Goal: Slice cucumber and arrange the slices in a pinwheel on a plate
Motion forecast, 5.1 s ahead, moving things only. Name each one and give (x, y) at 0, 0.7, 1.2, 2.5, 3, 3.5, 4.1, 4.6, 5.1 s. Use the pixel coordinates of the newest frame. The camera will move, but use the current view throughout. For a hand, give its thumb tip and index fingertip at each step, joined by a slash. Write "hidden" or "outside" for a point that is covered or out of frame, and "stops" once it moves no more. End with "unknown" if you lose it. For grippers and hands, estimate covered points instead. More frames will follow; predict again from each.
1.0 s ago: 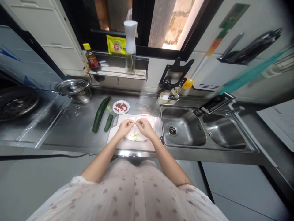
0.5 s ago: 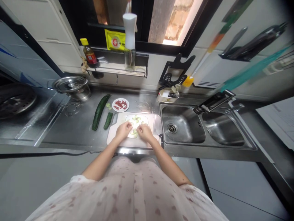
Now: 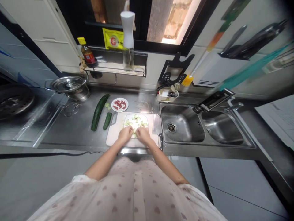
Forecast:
left hand: (132, 131)/(132, 131) (133, 131)/(133, 131) (133, 131)/(132, 130) (132, 129)/(132, 128) (116, 109)/(116, 109) (115, 108)/(117, 107) (117, 107)/(117, 106) unknown
right hand: (137, 131)/(137, 134) (136, 132)/(137, 133) (137, 131)/(138, 132) (139, 129)/(139, 129) (142, 127)/(141, 128) (143, 127)/(142, 128) stops

